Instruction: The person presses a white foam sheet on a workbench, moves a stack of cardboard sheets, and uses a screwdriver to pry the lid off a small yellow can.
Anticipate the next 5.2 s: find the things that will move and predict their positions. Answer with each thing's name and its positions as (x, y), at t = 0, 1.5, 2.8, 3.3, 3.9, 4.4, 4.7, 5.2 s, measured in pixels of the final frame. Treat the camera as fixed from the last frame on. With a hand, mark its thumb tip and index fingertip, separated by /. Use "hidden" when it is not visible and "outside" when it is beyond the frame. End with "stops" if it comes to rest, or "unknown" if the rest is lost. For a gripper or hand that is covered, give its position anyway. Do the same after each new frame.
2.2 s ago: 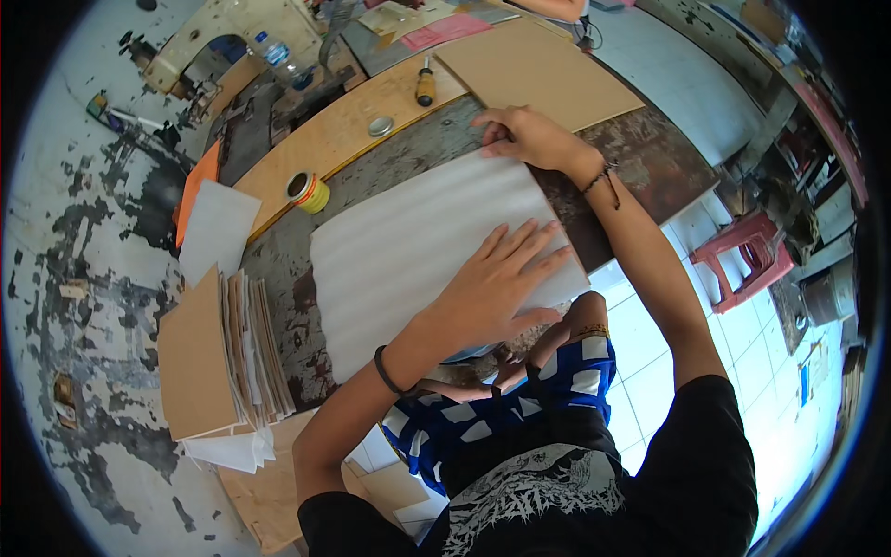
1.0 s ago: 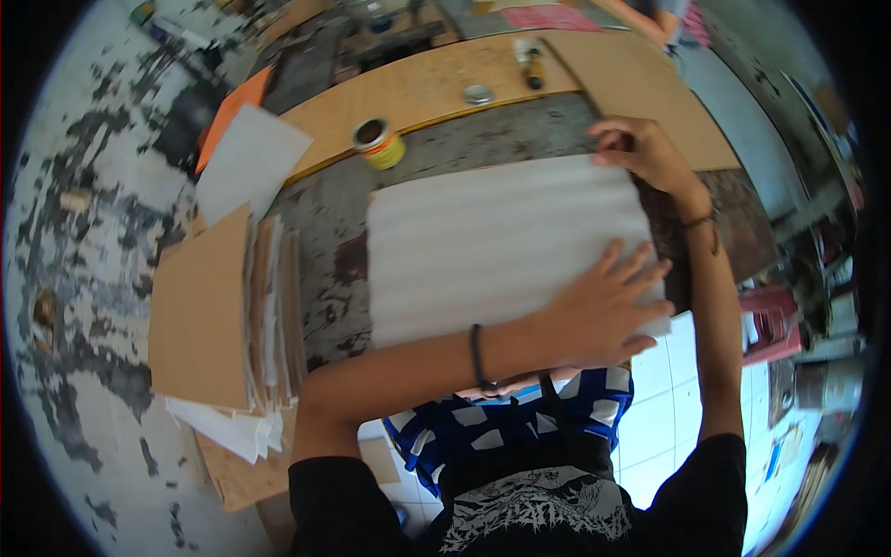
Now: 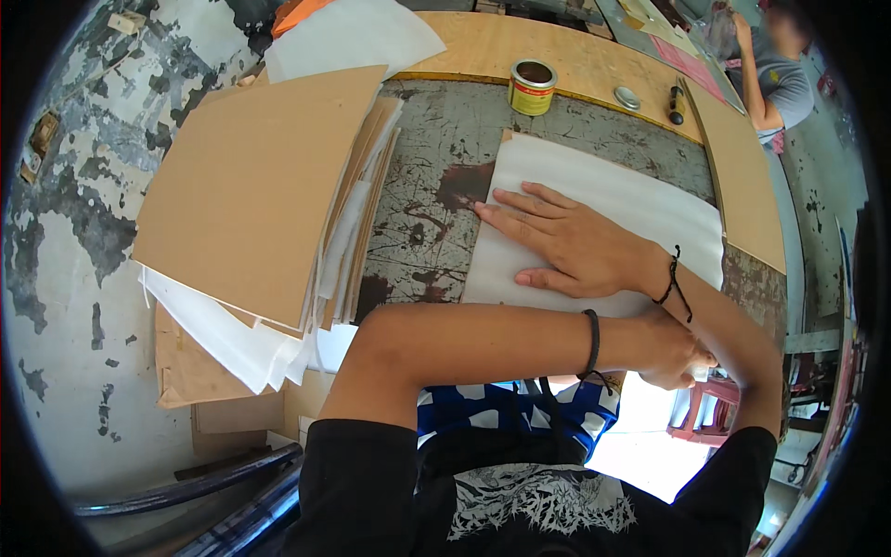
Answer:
left hand: (678, 385)/(706, 363) (690, 389)/(720, 356) (588, 271)/(597, 211) (562, 281)/(568, 226) (591, 263)/(591, 210) (602, 234)/(597, 183) (558, 202)/(543, 154) (548, 203)/(535, 156)
right hand: (518, 279)/(484, 209) (663, 203)/(665, 153) (632, 301)/(666, 231) stops

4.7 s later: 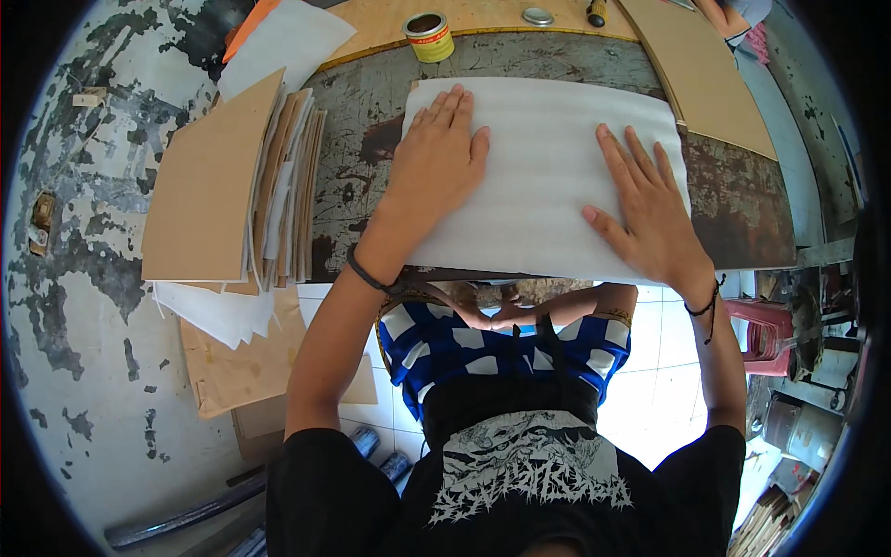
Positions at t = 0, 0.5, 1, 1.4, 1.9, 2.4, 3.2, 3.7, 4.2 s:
left hand: (483, 132)/(462, 93) (473, 135)/(454, 97) (490, 143)/(500, 106) (510, 176)/(531, 147) (455, 140)/(462, 111) (523, 201)/(542, 167) (551, 211)/(575, 187) (625, 281)/(635, 246) (629, 271)/(655, 244)

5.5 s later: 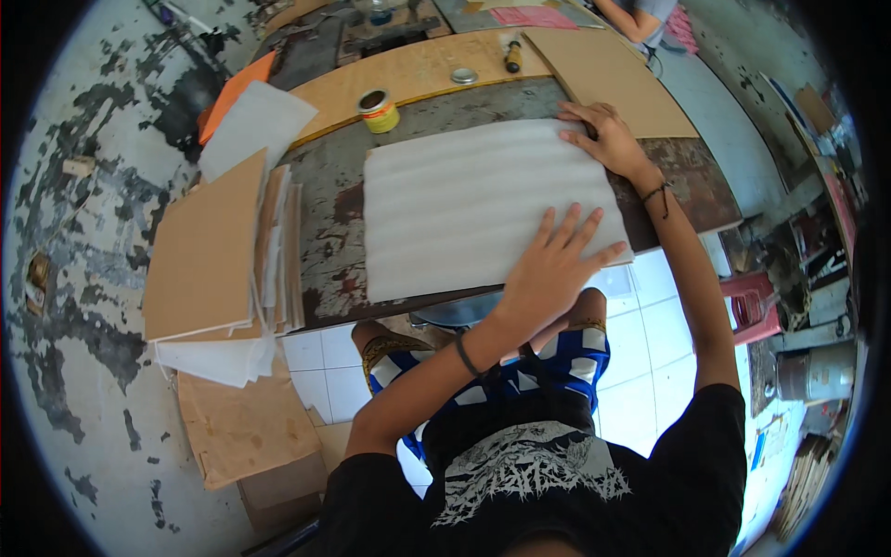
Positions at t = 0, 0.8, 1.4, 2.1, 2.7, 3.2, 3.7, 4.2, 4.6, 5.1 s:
cardboard sheet faced with white foam: (487, 203) (492, 185) (221, 125) (216, 245) (207, 252) (194, 249) stops
small yellow can: (377, 111) (377, 111) (377, 111) (377, 111) (377, 111) (365, 119) (420, 138) (441, 163) (443, 178) (443, 179)
left hand: (588, 272)/(621, 243) (592, 234)/(607, 214) (98, 244)/(101, 222) (150, 321)/(145, 331) (215, 276)/(197, 248) (374, 124)/(330, 107) (420, 160)/(411, 120) (427, 187)/(441, 140) (420, 207)/(444, 159) (418, 200)/(434, 166)
right hand: (566, 136)/(562, 103) (633, 94)/(634, 78) (632, 99)/(628, 80) (615, 111)/(613, 88) (583, 101)/(579, 84) (473, 127)/(477, 122) (465, 154)/(472, 147) (460, 175)/(472, 162) (462, 198)/(475, 188) (462, 208)/(470, 198)

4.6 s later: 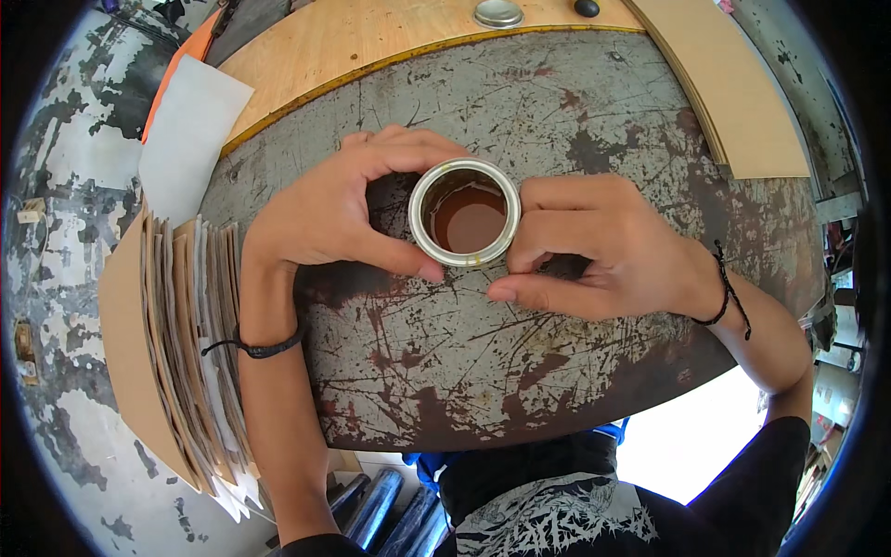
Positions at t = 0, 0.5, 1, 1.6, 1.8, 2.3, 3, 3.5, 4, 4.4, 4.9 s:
small yellow can: (465, 213) (465, 214) (496, 231) (559, 293) (573, 299) (573, 297) (563, 274) (564, 260) (540, 235) (547, 246) (553, 250)
left hand: (425, 274)/(469, 180) (421, 268)/(450, 191) (438, 295)/(470, 212) (501, 341)/(535, 269) (524, 343)/(552, 272) (533, 335)/(557, 264) (519, 313)/(543, 249) (534, 315)/(550, 213) (516, 297)/(547, 194) (517, 311)/(547, 204) (524, 313)/(552, 206)
right hand: (507, 296)/(533, 272) (506, 316)/(521, 295) (570, 185)/(548, 161) (576, 251)/(547, 221) (591, 261)/(569, 229) (591, 267)/(575, 234) (599, 226)/(568, 185) (612, 211)/(597, 193) (610, 232)/(594, 210) (596, 222)/(570, 205) (576, 201)/(578, 197)

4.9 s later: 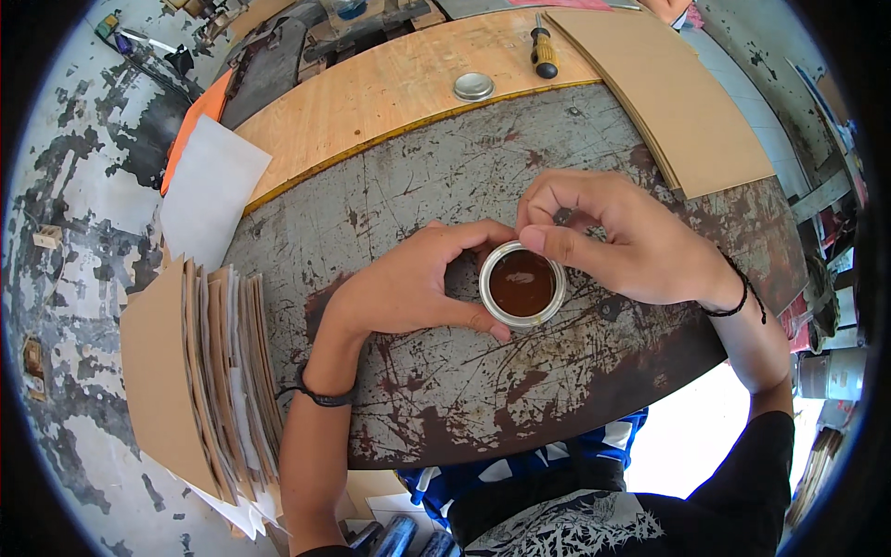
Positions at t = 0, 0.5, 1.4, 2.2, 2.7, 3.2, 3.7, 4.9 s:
left hand: (505, 340)/(523, 251) (498, 345)/(524, 247) (495, 351)/(527, 244) (498, 318)/(535, 231) (433, 174)/(435, 161) (369, 137)/(342, 121) (391, 141)/(359, 125) (396, 140)/(371, 124)
right hand: (532, 244)/(538, 240) (533, 213)/(522, 215) (533, 216)/(525, 211) (428, 124)/(435, 131) (391, 111)/(403, 114) (401, 103)/(403, 104) (396, 116)/(406, 112) (399, 115)/(401, 110)

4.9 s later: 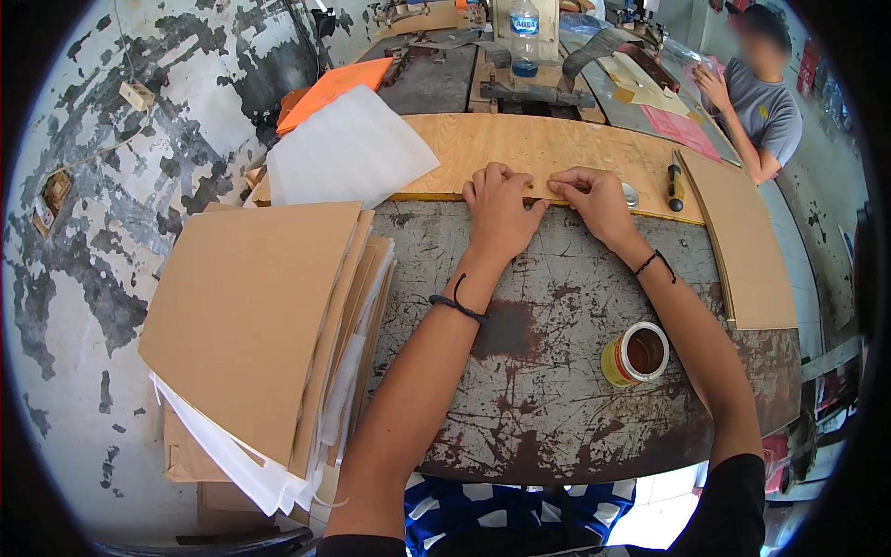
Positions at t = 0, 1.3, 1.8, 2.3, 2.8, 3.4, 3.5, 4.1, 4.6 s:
left hand: (545, 205)/(529, 182) (544, 204)/(531, 182) (544, 193)/(533, 168) (549, 186)/(546, 172) (544, 179)/(544, 174) (527, 164)/(522, 167) (526, 165)/(523, 164) (517, 179)/(518, 178) (518, 183)/(514, 180)
right hand: (554, 187)/(554, 182) (549, 187)/(549, 186) (553, 189)/(538, 178) (565, 202)/(540, 177) (601, 139)/(534, 180) (611, 133)/(540, 170) (609, 133)/(539, 170) (598, 136)/(539, 170) (591, 138)/(536, 172)

